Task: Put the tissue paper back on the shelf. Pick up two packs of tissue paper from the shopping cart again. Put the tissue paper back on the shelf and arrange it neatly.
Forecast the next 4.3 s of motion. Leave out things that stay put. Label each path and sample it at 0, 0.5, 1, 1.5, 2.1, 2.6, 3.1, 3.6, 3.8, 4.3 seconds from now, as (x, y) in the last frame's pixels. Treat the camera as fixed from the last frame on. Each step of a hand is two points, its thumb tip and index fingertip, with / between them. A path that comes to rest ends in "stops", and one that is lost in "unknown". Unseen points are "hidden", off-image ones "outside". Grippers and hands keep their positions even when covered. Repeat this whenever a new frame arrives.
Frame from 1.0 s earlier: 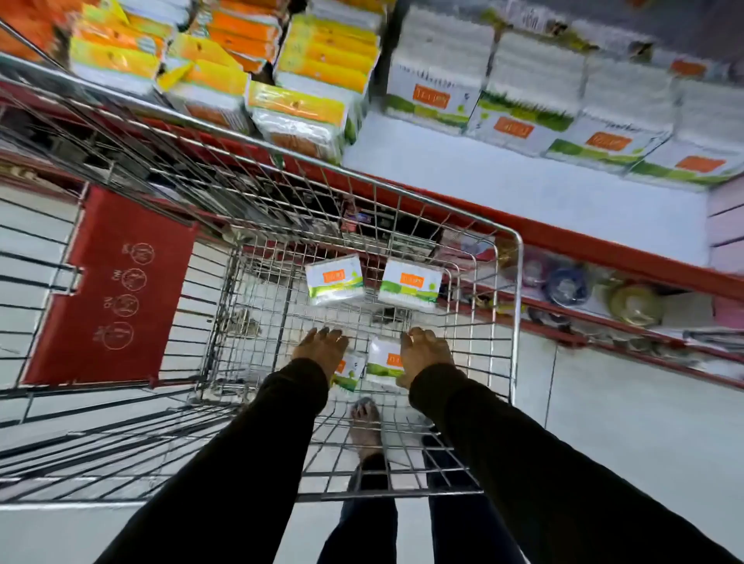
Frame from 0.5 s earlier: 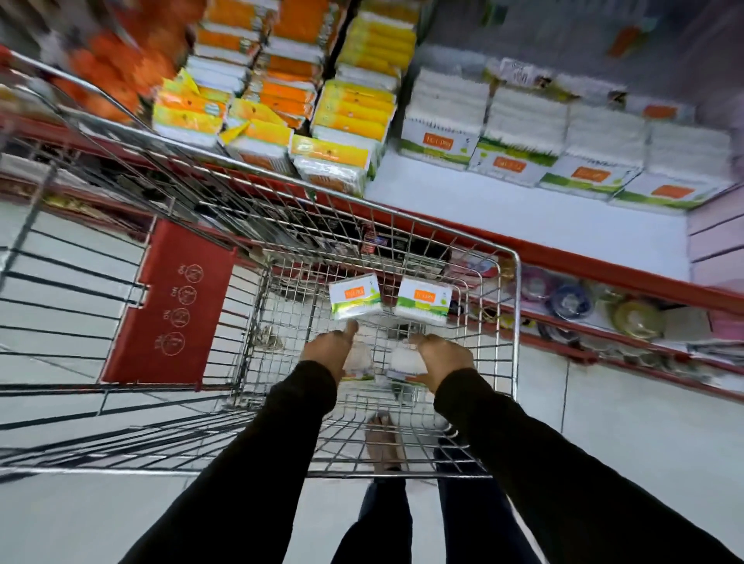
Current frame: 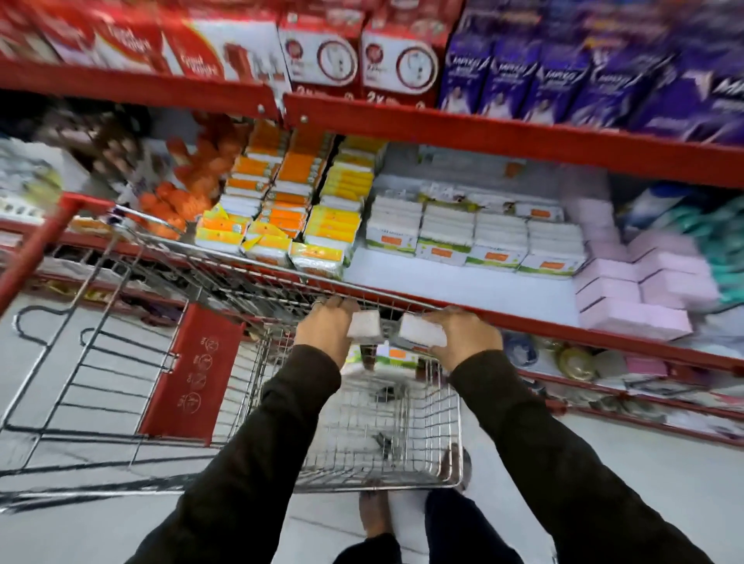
white and green tissue pack: (364, 327) (403, 270) (388, 269) stops
white and green tissue pack: (421, 334) (437, 275) (443, 278) stops
white and green tissue pack: (352, 361) (352, 361) (352, 361) (352, 361) (351, 370) (342, 355) (419, 312) (525, 287) (520, 286) (516, 282)
white and green tissue pack: (396, 361) (396, 361) (396, 361) (396, 361) (381, 369) (390, 358) (485, 311) (579, 288) (568, 286) (564, 285)
left hand: (341, 335)/(351, 305) (375, 264)/(394, 253) (385, 315)/(387, 296) (353, 371)/(338, 340) (348, 376)/(337, 342) (332, 363)/(327, 339) (407, 327)/(407, 291) (518, 297)/(524, 263) (505, 289)/(516, 257) (524, 288)/(513, 252)
right hand: (433, 344)/(422, 316) (458, 283)/(446, 262) (417, 319)/(418, 306) (392, 357)/(400, 344) (392, 372)/(393, 351) (399, 365)/(396, 350) (502, 322)/(495, 286) (599, 290)/(584, 264) (583, 289)/(570, 269) (558, 287)/(565, 270)

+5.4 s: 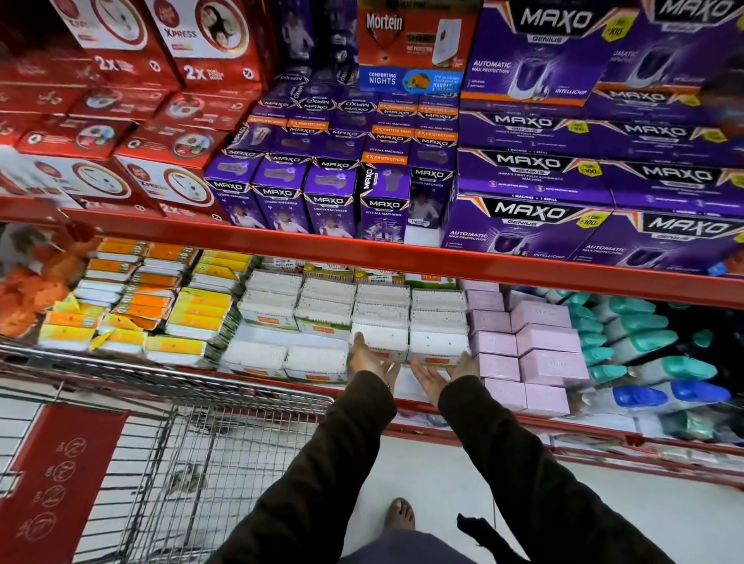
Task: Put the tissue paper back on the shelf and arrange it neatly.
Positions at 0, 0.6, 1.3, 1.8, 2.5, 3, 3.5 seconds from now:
white and green tissue pack: (255, 357) (255, 357) (255, 357) (255, 353) (264, 327) (250, 326) (250, 326)
white and green tissue pack: (316, 363) (317, 360) (319, 335) stops
left hand: (365, 331)/(368, 346) (302, 359)/(319, 363) (288, 311)/(310, 330) (245, 351)/(268, 367) (239, 306)/(258, 331) (307, 315)/(281, 284) (328, 323)/(308, 291)
right hand: (456, 349)/(441, 357) (412, 340)/(389, 358) (403, 343)/(389, 354) (357, 347)/(348, 361) (338, 339)/(334, 349) (353, 326)/(355, 303) (360, 331)/(378, 298)

